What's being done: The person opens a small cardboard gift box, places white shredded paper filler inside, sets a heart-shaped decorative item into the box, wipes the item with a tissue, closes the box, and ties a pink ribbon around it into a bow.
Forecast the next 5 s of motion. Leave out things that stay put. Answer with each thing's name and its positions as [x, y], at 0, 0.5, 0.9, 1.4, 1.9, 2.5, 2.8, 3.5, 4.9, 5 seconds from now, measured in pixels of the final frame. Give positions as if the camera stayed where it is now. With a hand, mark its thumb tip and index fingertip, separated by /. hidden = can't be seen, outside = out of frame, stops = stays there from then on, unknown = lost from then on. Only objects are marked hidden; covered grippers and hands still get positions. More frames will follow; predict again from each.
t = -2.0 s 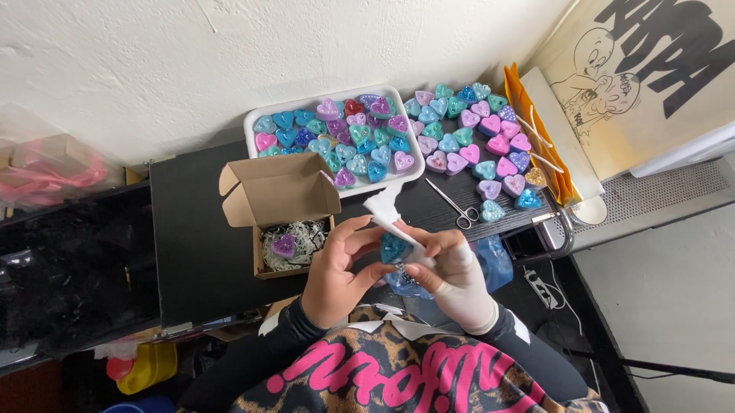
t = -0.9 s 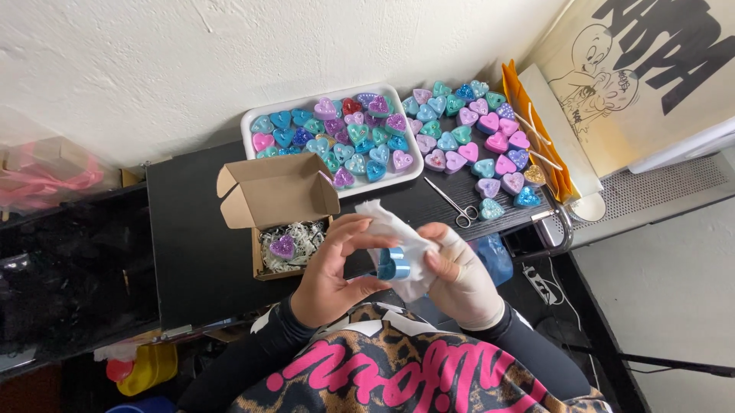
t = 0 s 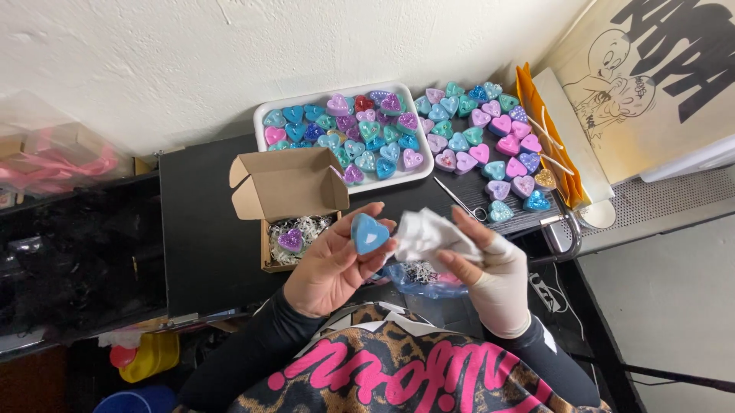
blue heart-shaped ornament: [369, 234] [390, 251] [386, 250] [379, 248] [372, 246] [367, 234] [361, 216] [378, 233] [287, 244] [289, 242]
white tissue: [430, 236] [438, 221] [387, 235] [389, 247] [451, 230] [390, 226] [378, 224] [423, 230] [419, 227] [414, 229]
left hand: [350, 242]/[371, 206] [372, 264]/[394, 229] [383, 276]/[391, 236] [380, 285]/[393, 242] [364, 277]/[381, 242] [380, 267]/[384, 230] [381, 244]/[378, 210] [379, 261]/[374, 231] [316, 251]/[313, 228] [313, 250]/[313, 229]
right hand: [437, 267]/[442, 224] [456, 241]/[473, 243] [411, 267]/[411, 274] [409, 278]/[423, 291] [482, 234]/[490, 231] [430, 254]/[428, 237] [413, 257]/[416, 259] [457, 224]/[446, 215] [455, 220]/[448, 213] [449, 220]/[440, 212]

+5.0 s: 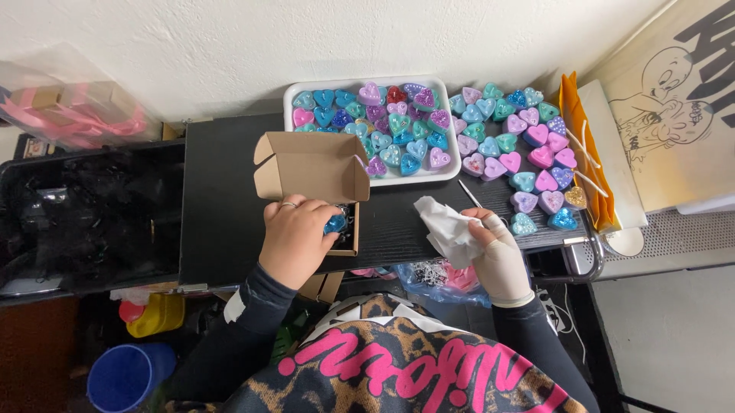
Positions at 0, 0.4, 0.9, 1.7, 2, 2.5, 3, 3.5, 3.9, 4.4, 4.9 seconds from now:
blue heart-shaped ornament: [334, 224] [348, 225] [348, 225] [395, 228] [392, 225] [391, 231] [390, 237] [392, 235] [398, 235] [396, 224] [396, 224]
white tissue: [448, 229] [444, 211] [463, 211] stops
small cardboard gift box: [315, 192] [315, 192] [348, 205] [382, 200] [385, 201] [387, 207] [388, 207] [391, 206] [391, 209] [391, 204] [393, 218]
purple heart-shaped ornament: [326, 222] [326, 222] [326, 222] [373, 227] [373, 231] [370, 233] [369, 235] [370, 230] [376, 226] stops
left hand: [335, 236]/[338, 215] [325, 230]/[312, 217] [353, 254]/[329, 215] [375, 240]/[367, 214] [377, 244]/[370, 223] [373, 246]/[363, 226] [371, 248]/[359, 231] [369, 247]/[359, 222] [377, 274]/[371, 212] [377, 259]/[323, 198] [375, 260]/[352, 195]
right hand: [475, 225]/[467, 216] [460, 208]/[471, 188] [419, 246]/[421, 231] [397, 247]/[385, 203] [396, 244]/[387, 203] [397, 247]/[390, 213] [397, 248]/[389, 223] [395, 257]/[389, 225] [396, 252]/[396, 224] [422, 253]/[437, 239] [402, 269]/[434, 196]

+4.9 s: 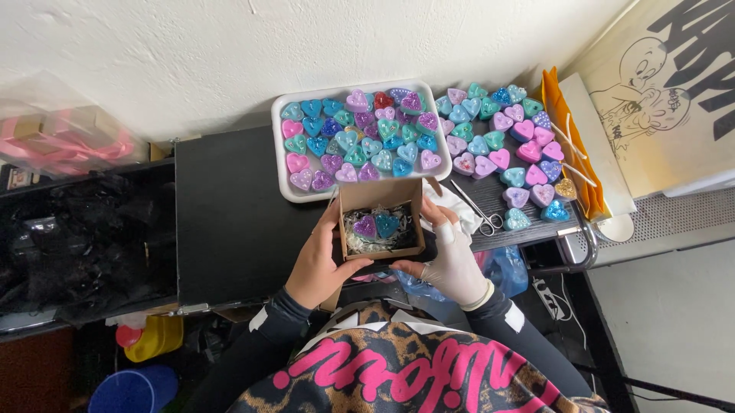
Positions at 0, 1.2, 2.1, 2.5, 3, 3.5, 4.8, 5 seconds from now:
small cardboard gift box: [381, 221] [372, 237] [366, 241] [361, 243] [369, 242] [369, 248] [379, 260] [382, 256]
left hand: [369, 264]/[340, 200] [347, 247]/[350, 225] [366, 269]/[342, 224] [357, 265]/[309, 206] [358, 259]/[326, 211] [355, 266]/[335, 243] [362, 290]/[327, 218] [365, 290]/[342, 208]
right hand: [396, 271]/[423, 196] [398, 258]/[401, 232] [421, 254]/[396, 216] [412, 227]/[396, 240] [412, 226]/[395, 218] [405, 278]/[393, 240] [399, 294]/[401, 223] [397, 291]/[400, 229]

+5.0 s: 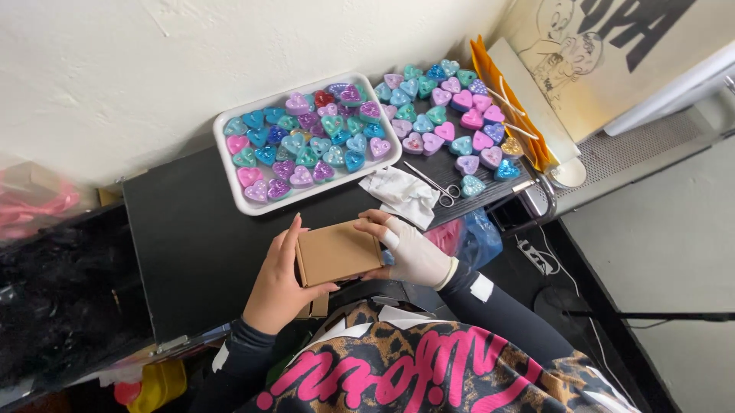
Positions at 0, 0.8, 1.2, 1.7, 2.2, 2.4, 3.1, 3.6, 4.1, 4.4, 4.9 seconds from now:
small cardboard gift box: [340, 252] [347, 223] [349, 223] [346, 223] [345, 221] [344, 222] [338, 223] stops
pink ribbon: hidden hidden hidden hidden hidden hidden [483, 233] [462, 247] [440, 230] [372, 231] [381, 241]
left hand: [336, 290]/[294, 215] [346, 253]/[313, 202] [344, 254]/[312, 203] [342, 254]/[315, 204] [341, 253]/[313, 203] [340, 253]/[312, 204] [304, 241]/[291, 224] [444, 261]/[449, 224] [419, 234]/[408, 241] [194, 236]/[219, 239] [220, 273]/[212, 273]
right hand: [368, 283]/[356, 223] [451, 235]/[460, 217] [448, 243]/[451, 244] [450, 241]/[452, 238] [465, 248]/[460, 235] [468, 246]/[461, 236] [501, 230]/[493, 223] [476, 273]/[467, 272] [468, 249]/[472, 214] [537, 226]/[545, 193] [544, 250]/[549, 233]

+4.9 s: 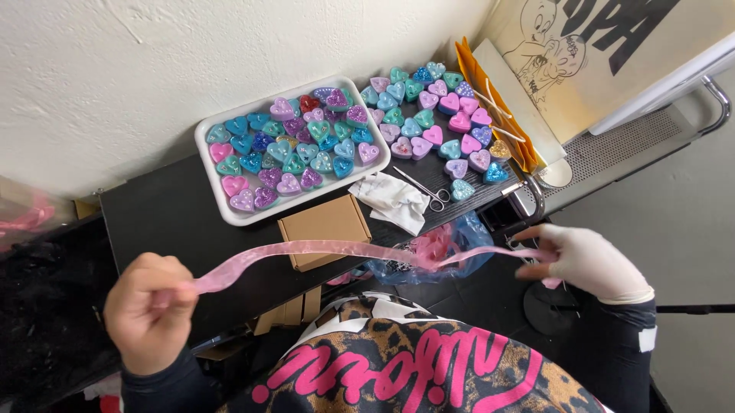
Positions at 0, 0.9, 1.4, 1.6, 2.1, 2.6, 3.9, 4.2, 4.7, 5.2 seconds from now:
white tissue: [392, 202] [392, 202] [376, 201] [368, 203] [411, 120] [416, 128] stops
small cardboard gift box: [325, 231] [325, 231] [325, 231] [325, 231] [325, 231] [326, 227] [398, 274] [385, 270] [380, 275] [357, 237]
pink ribbon: [362, 249] [303, 308] [318, 292] [318, 289] [312, 292] [311, 297] [350, 265] [350, 256] [349, 260] [338, 226]
left hand: [198, 290]/[189, 290] [312, 323]/[297, 285] [302, 295]/[295, 304] [303, 288]/[299, 297] [306, 290]/[298, 297] [306, 296]/[304, 301] [326, 276]/[327, 284] [337, 263]/[334, 266] [367, 273]/[360, 255] [336, 238]/[336, 221]
right hand: [523, 249]/[528, 233] [326, 313]/[328, 302] [386, 215]/[388, 187] [389, 210]/[381, 199] [401, 143]/[412, 102] [337, 263]/[308, 210] [376, 245]/[392, 245] [363, 227]/[379, 228] [339, 219]/[355, 215] [352, 213]/[366, 208]

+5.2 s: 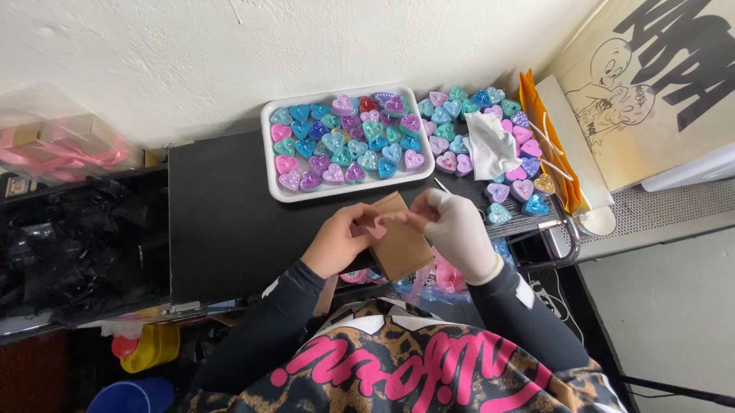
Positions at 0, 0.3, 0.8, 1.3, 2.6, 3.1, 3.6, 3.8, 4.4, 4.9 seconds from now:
small cardboard gift box: [400, 239] [391, 223] [387, 227] [379, 226] [367, 232] [358, 230] [355, 228] [352, 231] [355, 241] [357, 246]
pink ribbon: [385, 224] [377, 248] [373, 281] [378, 276] [428, 234] [421, 207] [393, 259] [381, 280] [318, 263] [389, 266]
left hand: [380, 235]/[383, 218] [375, 226]/[373, 216] [345, 289]/[346, 282] [362, 273]/[368, 267] [359, 233]/[335, 209] [342, 227]/[326, 203] [356, 241]/[321, 205] [325, 227]/[300, 196] [348, 202]/[345, 160] [430, 238]/[452, 186]
right hand: [403, 213]/[417, 212] [412, 274]/[421, 276] [402, 272]/[433, 226] [396, 264]/[409, 216] [437, 205]/[440, 174] [446, 166]/[439, 159] [373, 275]/[367, 203] [370, 278]/[344, 224] [369, 285]/[349, 242] [368, 288]/[361, 251]

